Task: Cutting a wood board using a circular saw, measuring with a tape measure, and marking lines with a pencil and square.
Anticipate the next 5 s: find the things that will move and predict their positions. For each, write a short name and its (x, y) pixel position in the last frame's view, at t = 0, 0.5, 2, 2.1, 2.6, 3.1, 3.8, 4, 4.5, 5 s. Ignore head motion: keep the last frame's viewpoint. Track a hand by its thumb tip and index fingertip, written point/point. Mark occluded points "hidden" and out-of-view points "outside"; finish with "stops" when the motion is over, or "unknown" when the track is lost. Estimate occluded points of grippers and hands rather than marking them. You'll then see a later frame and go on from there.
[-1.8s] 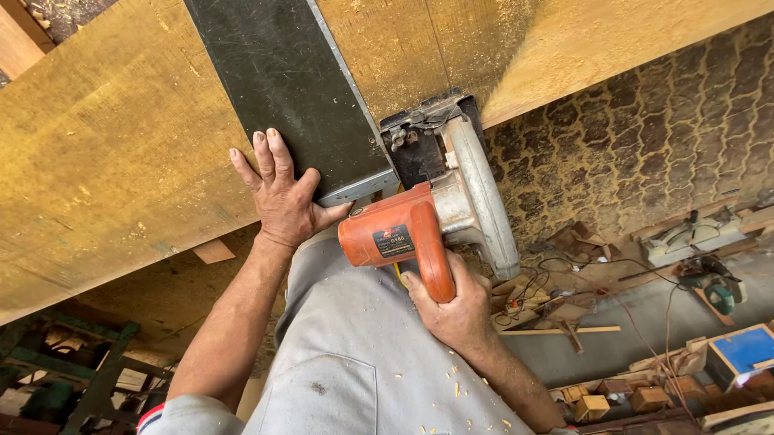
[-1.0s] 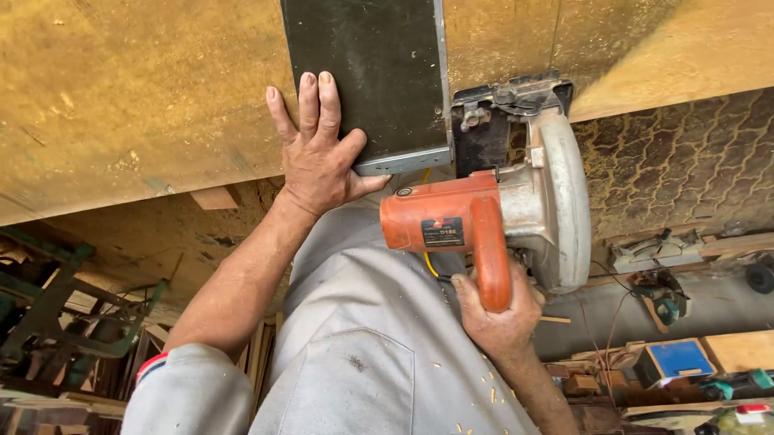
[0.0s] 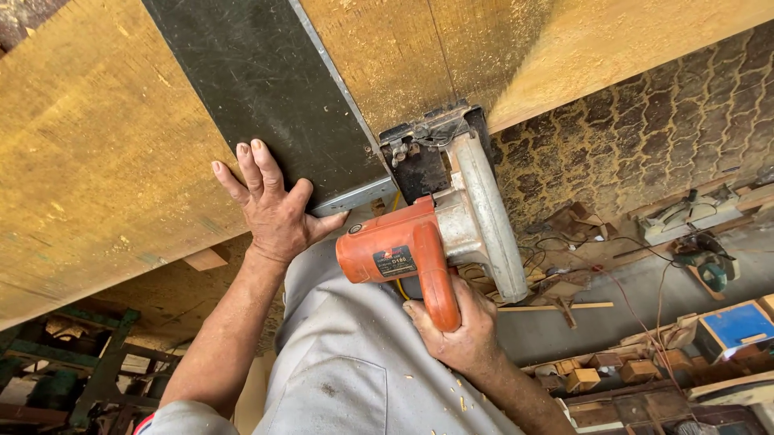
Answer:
orange circular saw: (438, 217) (435, 216) (424, 228) (422, 228) (423, 231) (419, 226) (412, 219) (430, 247) (489, 277) (468, 259)
left hand: (343, 211)/(302, 194) (344, 209)/(300, 193) (339, 207)/(295, 188) (340, 205)/(297, 187) (340, 208)/(300, 187) (341, 208)/(301, 190) (338, 203)/(294, 183) (332, 204)/(286, 186) (337, 200)/(285, 180) (329, 195)/(291, 174)
right hand: (408, 308)/(434, 276) (405, 310)/(429, 276) (396, 299)/(417, 275) (395, 300)/(417, 273) (406, 297)/(426, 282) (398, 292)/(416, 283) (386, 289)/(410, 266) (405, 318)/(428, 290) (469, 327)/(481, 317) (454, 327)/(464, 304)

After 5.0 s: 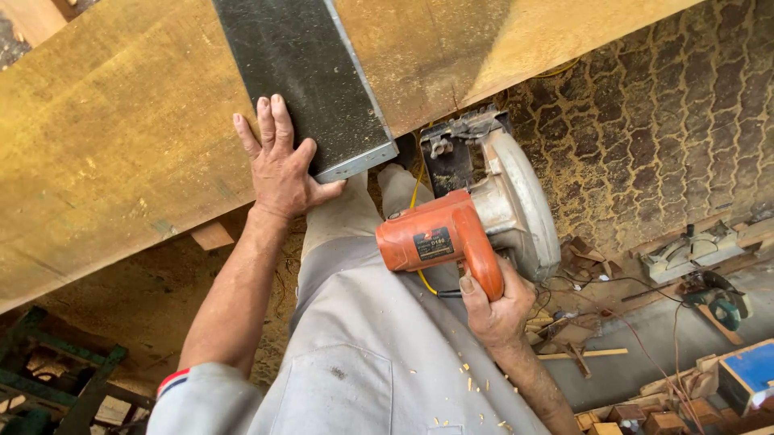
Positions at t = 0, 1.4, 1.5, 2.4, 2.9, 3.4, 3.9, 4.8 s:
orange circular saw: (474, 211) (423, 148) (423, 143) (410, 110) (403, 92) (394, 72) (381, 54) (350, 20)
left hand: (342, 174)/(309, 154) (350, 174)/(317, 151) (351, 172)/(315, 150) (354, 167)/(318, 144) (349, 165)/(319, 139) (347, 160)/(317, 137) (347, 164)/(318, 131) (344, 157)/(322, 127)
right hand: (465, 275)/(473, 258) (410, 210)/(423, 201) (410, 207)/(423, 197) (401, 179)/(414, 166) (396, 163)/(409, 150) (389, 143)/(401, 136) (376, 123)/(390, 116) (358, 89)/(360, 44)

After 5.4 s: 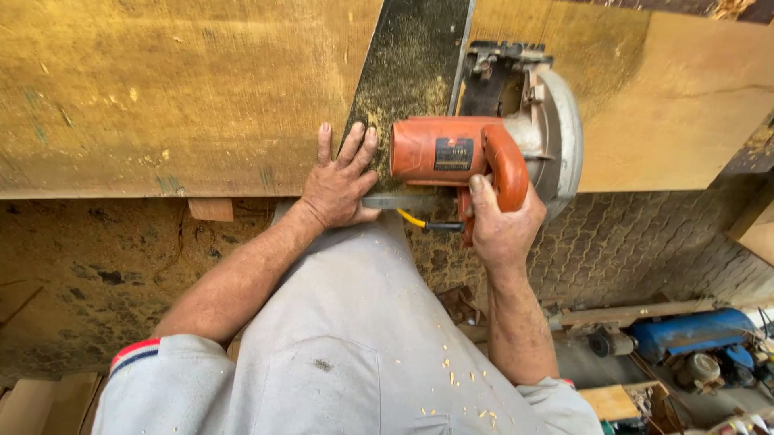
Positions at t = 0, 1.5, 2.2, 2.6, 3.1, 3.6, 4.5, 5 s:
orange circular saw: (496, 135) (508, 99) (512, 82) (514, 65) (523, 32) (536, 4) (675, 65) (547, 315)
left hand: (383, 210)/(369, 170) (379, 204)/(368, 164) (381, 201)/(367, 163) (379, 199)/(367, 161) (382, 198)/(368, 158) (378, 199)/(363, 158) (380, 186)/(369, 149) (378, 185)/(356, 141)
right hand: (478, 179)/(494, 145) (490, 137)/(504, 101) (494, 117)/(508, 82) (498, 102)/(510, 68) (508, 65)/(521, 30) (523, 10)/outside (689, 126)/(704, 90) (560, 324)/(555, 321)

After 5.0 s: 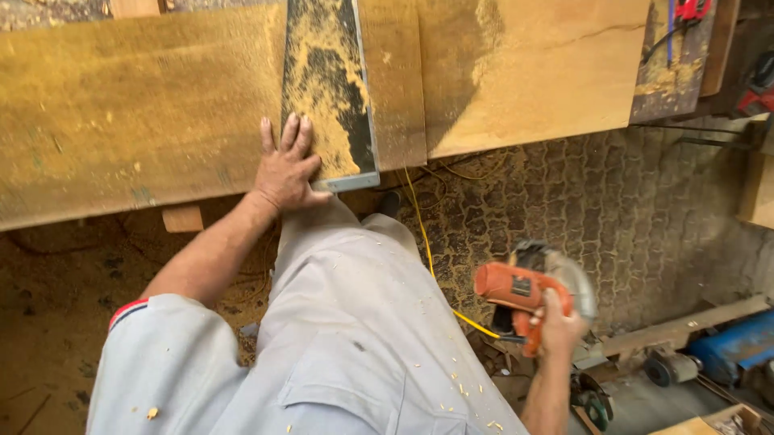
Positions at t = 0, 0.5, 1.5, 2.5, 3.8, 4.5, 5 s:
orange circular saw: (536, 290) (510, 316) (477, 349) (508, 342) outside outside outside
wooden support batten: (183, 219) (183, 219) (183, 219) (183, 219) (183, 219) (183, 219) (211, 42)
left hand: (332, 193)/(309, 164) (320, 178)/(304, 142) (256, 400)/(239, 410) (305, 262)/(277, 252) (440, 248)/(432, 260) (297, 134)/(262, 145) (257, 66)/(217, 67)
right hand: (550, 293)/(547, 295) (483, 340)/(476, 338) (473, 300)/(476, 305) (495, 305)/(489, 309) outside outside outside

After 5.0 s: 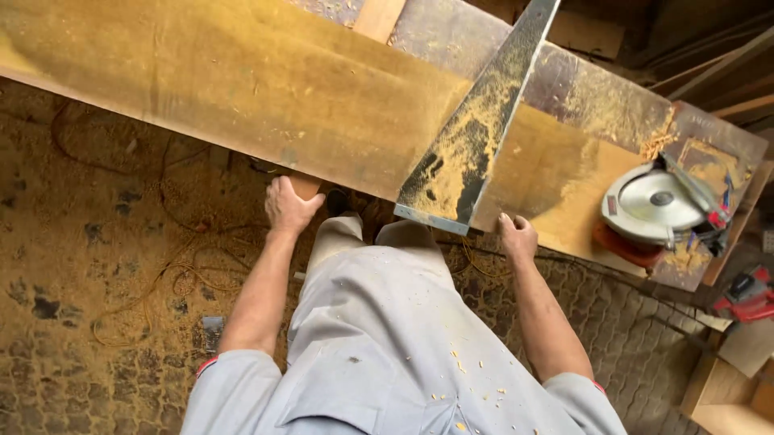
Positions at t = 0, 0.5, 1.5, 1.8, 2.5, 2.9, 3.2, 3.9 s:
large black square guide: (478, 127) (478, 127) (478, 127) (478, 127) (478, 127) (505, 178) (522, 173) (434, 94)
long wooden board: (290, 87) (260, 110) (264, 116) (271, 113) (278, 53) stops
wooden support batten: (305, 186) (358, 5) (203, 173) (206, 177) outside stops
left hand: (322, 195)/(289, 176) (298, 204)/(267, 198) (230, 161)/(196, 153) (232, 172)/(187, 157) (399, 236)/(394, 208) (452, 225)/(457, 221) (471, 235)/(471, 217) (355, 188)/(343, 180)
right hand: (502, 214)/(520, 214) (515, 159)/(511, 169) (529, 195)/(524, 207) (529, 211)/(533, 215) (437, 218)/(452, 209) (452, 229)/(444, 234) (505, 228)/(492, 235) (495, 265)/(489, 264)

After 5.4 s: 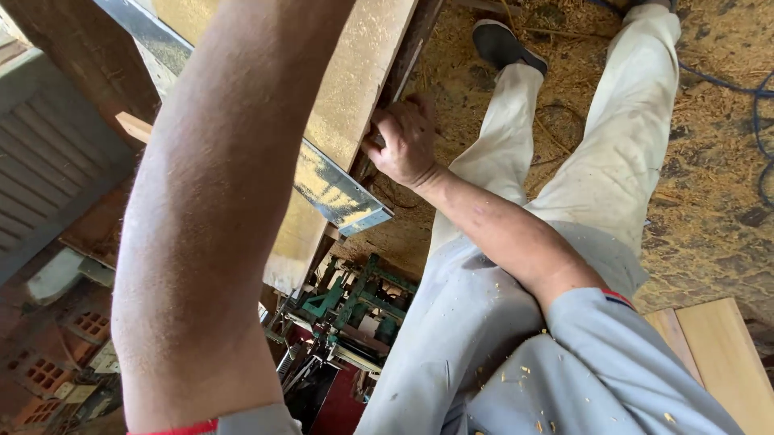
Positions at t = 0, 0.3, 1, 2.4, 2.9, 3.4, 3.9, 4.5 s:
large black square guide: (317, 181) (317, 181) (281, 152) (252, 162) stops
red tape measure: hidden hidden hidden hidden hidden hidden (566, 305) (475, 355)
blue pencil: hidden hidden hidden hidden hidden hidden (642, 426) (538, 399)
right hand: (359, 132)/(372, 121) (358, 136)/(362, 132) (377, 240)/(382, 244) unknown

